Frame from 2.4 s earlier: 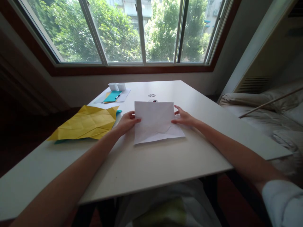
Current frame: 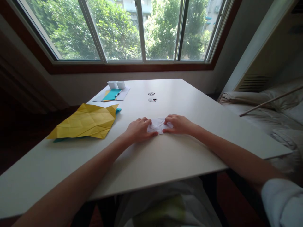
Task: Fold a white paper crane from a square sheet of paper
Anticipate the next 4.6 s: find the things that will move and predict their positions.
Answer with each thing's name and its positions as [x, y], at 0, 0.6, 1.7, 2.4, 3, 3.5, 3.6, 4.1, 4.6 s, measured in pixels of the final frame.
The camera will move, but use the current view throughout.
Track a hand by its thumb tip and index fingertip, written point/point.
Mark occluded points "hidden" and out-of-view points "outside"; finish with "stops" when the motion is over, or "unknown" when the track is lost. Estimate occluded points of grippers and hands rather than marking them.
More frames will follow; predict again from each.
left hand: [157, 133]/[151, 126] [158, 134]/[152, 123] [136, 135]/[135, 119] [159, 128]/[154, 120] [150, 126]/[146, 118] unknown
right hand: [164, 131]/[165, 125] [162, 132]/[161, 127] [159, 132]/[162, 127] [160, 131]/[162, 126] [159, 132]/[159, 125] [156, 128]/[156, 118] [157, 127]/[157, 117] [166, 125]/[166, 115] [174, 125]/[173, 111]

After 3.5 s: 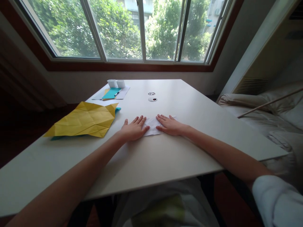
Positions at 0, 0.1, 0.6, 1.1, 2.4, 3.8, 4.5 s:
right hand: [156, 128]/[155, 118] [157, 127]/[157, 117] [166, 125]/[165, 116] [174, 125]/[173, 111] [176, 127]/[172, 121] [175, 116]/[176, 105] [173, 120]/[172, 119]

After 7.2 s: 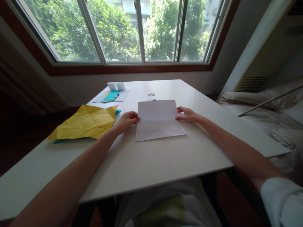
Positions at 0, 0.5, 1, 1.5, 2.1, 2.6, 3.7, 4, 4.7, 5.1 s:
white square sheet of paper: [159, 121] [159, 121] [159, 126] [159, 126] [158, 127] [157, 128] [156, 129] [158, 129] [158, 129] [161, 128]
left hand: [142, 121]/[138, 119] [140, 121]/[139, 121] [136, 122]/[141, 122] [143, 126]/[149, 123] [157, 135]/[153, 126] [149, 138]/[145, 121] unknown
right hand: [177, 118]/[175, 112] [177, 118]/[177, 117] [178, 118]/[175, 119] [174, 121]/[172, 119] [163, 134]/[161, 125] [163, 134]/[161, 125] [156, 135]/[155, 121] [163, 136]/[161, 121] [161, 137]/[157, 121] [176, 133]/[172, 119]

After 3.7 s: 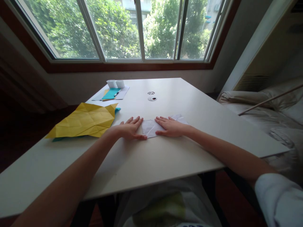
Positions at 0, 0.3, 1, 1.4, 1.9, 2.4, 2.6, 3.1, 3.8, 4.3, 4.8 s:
white square sheet of paper: [155, 127] [157, 128] [158, 127] [161, 127] [162, 126] [160, 123] [159, 123] [158, 123] [158, 122] [158, 123] [153, 122]
right hand: [156, 134]/[154, 120] [163, 135]/[160, 119] [160, 135]/[156, 120] [176, 132]/[171, 117] [185, 133]/[177, 116] [180, 130]/[171, 118] [179, 129]/[171, 120] [177, 122]/[173, 119] [175, 103]/[176, 103] [180, 114]/[177, 113] [168, 128]/[162, 122]

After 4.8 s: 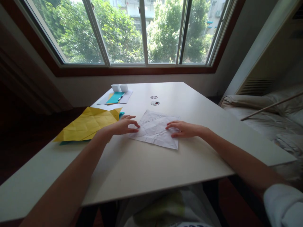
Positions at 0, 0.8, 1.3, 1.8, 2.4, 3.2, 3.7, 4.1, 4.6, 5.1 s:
white square sheet of paper: [158, 129] [164, 131] [167, 130] [166, 131] [164, 130] [165, 129] [167, 130] [165, 129] [165, 132] [164, 127]
left hand: [139, 132]/[138, 128] [156, 135]/[158, 127] [160, 137]/[162, 128] unknown
right hand: [172, 135]/[166, 130] [179, 121]/[181, 118] [181, 119]/[185, 120] [175, 120]/[179, 120] [176, 110]/[171, 117] [172, 120]/[169, 120] [177, 109]/[163, 119] [171, 120]/[167, 117] [171, 124]/[164, 116] [173, 123]/[169, 115]

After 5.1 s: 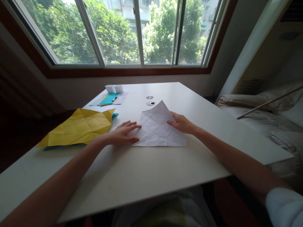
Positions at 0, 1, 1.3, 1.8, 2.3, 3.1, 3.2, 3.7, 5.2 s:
white square sheet of paper: [158, 127] [156, 125] [157, 122] [157, 123] [154, 129] [152, 129] [153, 129] [152, 134] [151, 133]
left hand: [139, 140]/[141, 126] [139, 117]/[139, 115] [138, 117]/[137, 116] [136, 116]/[136, 116] [134, 115]/[136, 115] [134, 113]/[140, 111] [137, 114]/[144, 113] [136, 116]/[141, 118] [151, 139]/[153, 129]
right hand: [168, 123]/[164, 114] [170, 127]/[168, 115] [173, 129]/[172, 114] [178, 129]/[176, 127] [183, 131]/[177, 129] [182, 136]/[176, 133] [181, 136]/[176, 134] [180, 133]/[176, 134] [168, 137]/[170, 134]

